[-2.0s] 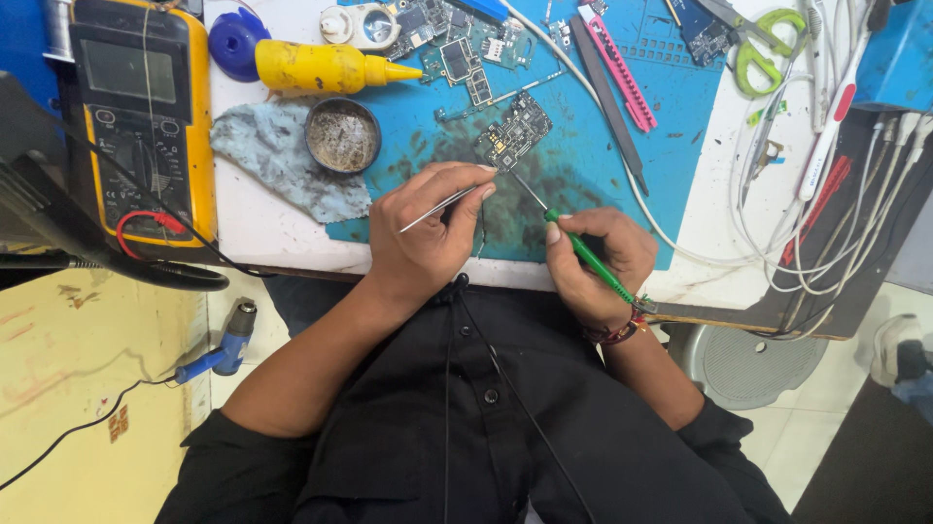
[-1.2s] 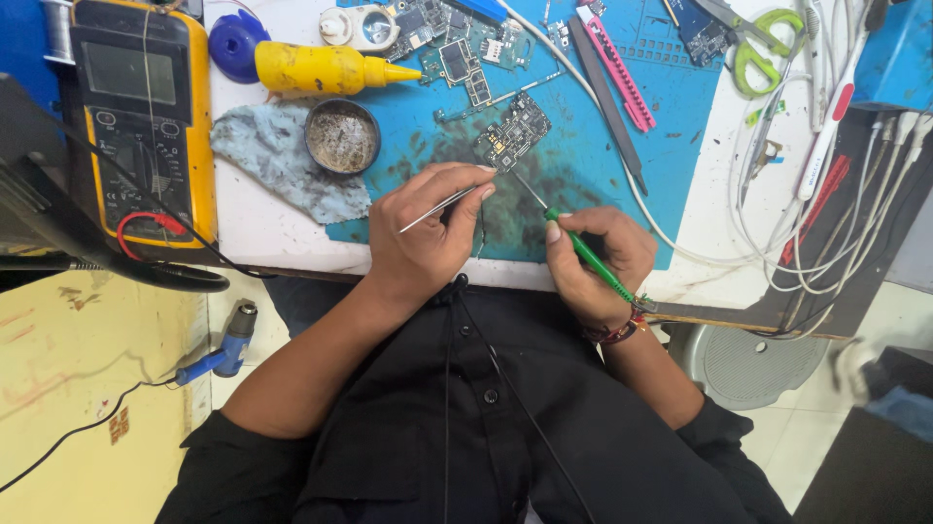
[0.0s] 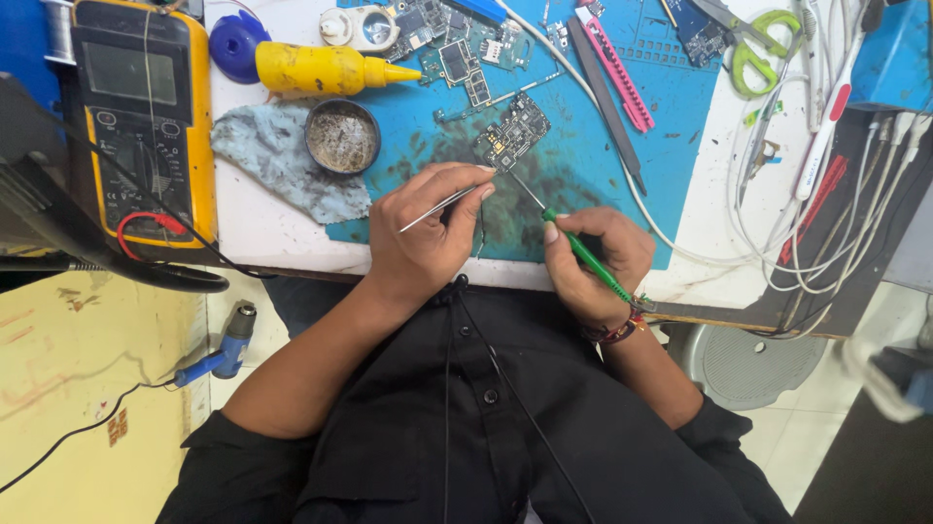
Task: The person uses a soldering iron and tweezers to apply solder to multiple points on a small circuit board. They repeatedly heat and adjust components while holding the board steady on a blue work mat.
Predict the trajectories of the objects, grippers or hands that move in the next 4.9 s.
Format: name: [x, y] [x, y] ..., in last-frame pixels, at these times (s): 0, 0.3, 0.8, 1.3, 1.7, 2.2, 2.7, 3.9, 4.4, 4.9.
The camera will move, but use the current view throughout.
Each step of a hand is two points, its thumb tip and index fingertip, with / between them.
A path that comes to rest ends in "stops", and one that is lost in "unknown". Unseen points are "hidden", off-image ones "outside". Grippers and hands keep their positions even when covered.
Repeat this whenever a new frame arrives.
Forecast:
green-handled soldering iron: [576, 245] [595, 241] [665, 191] [685, 189] [682, 187] [696, 180] [647, 213] [568, 248] stops
right hand: [555, 222]/[566, 220] [578, 216]/[590, 213] [644, 157]/[654, 159] [654, 153]/[659, 152] [659, 149]/[663, 147] [660, 144]/[664, 143] [622, 180]/[632, 174] [545, 228]/[557, 226] stops

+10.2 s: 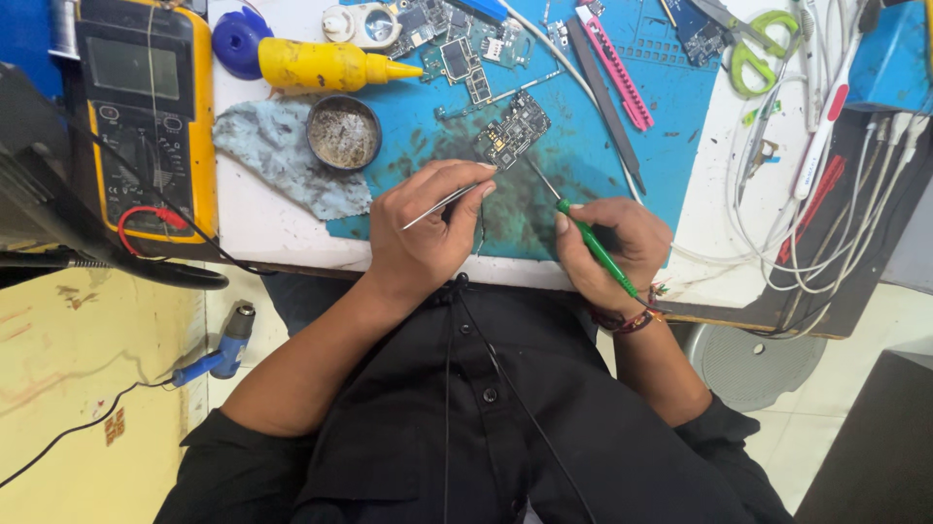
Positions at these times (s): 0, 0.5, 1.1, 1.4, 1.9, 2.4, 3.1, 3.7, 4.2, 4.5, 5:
metal tweezers: [445, 202] [445, 203] [445, 202] [445, 202] [445, 202] [447, 202] [445, 202] [444, 202] [444, 201] [426, 205] [256, 168]
left hand: [488, 185]/[487, 169] [490, 185]/[489, 169] [490, 186]/[490, 170] [490, 186]/[490, 170] [490, 185]/[489, 169] [489, 185]/[489, 169] [490, 184]/[488, 169] [488, 186]/[488, 170] [487, 189]/[484, 174] [472, 200]/[467, 180] [309, 139]/[299, 130]
right hand: [568, 214]/[581, 213] [562, 213]/[575, 211] [563, 213]/[577, 211] [564, 210]/[578, 207] [565, 209]/[579, 206] [569, 206]/[584, 204] [551, 223]/[562, 218] [550, 223]/[563, 219] [563, 211]/[573, 209] stops

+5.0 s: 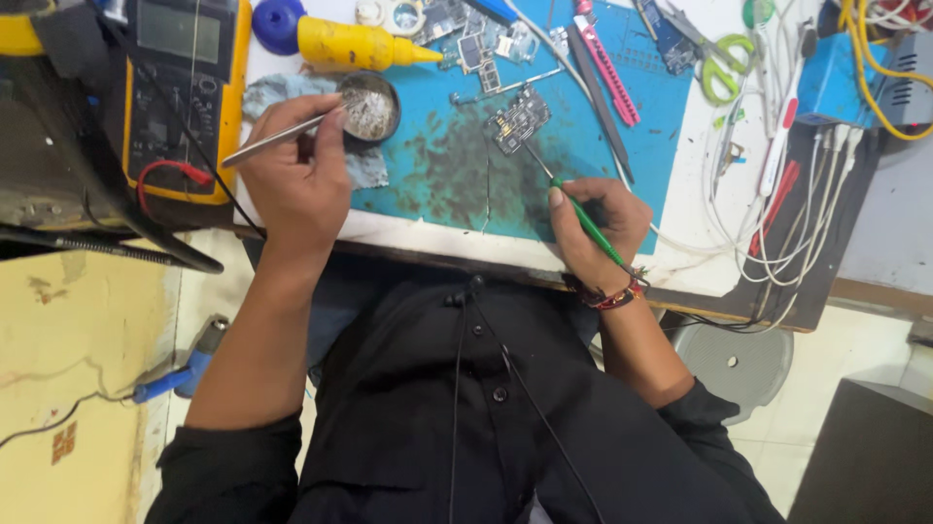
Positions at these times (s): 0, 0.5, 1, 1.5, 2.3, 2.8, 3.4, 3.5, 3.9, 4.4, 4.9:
metal tweezers: [287, 134] [314, 145] [269, 131] [364, 143] [461, 177] [490, 207] [454, 166] stops
left hand: [338, 113]/[331, 103] [351, 115]/[343, 105] [331, 106]/[324, 101] [425, 126]/[422, 118] [497, 148]/[503, 132] [497, 178]/[518, 150] [492, 156]/[490, 137] stops

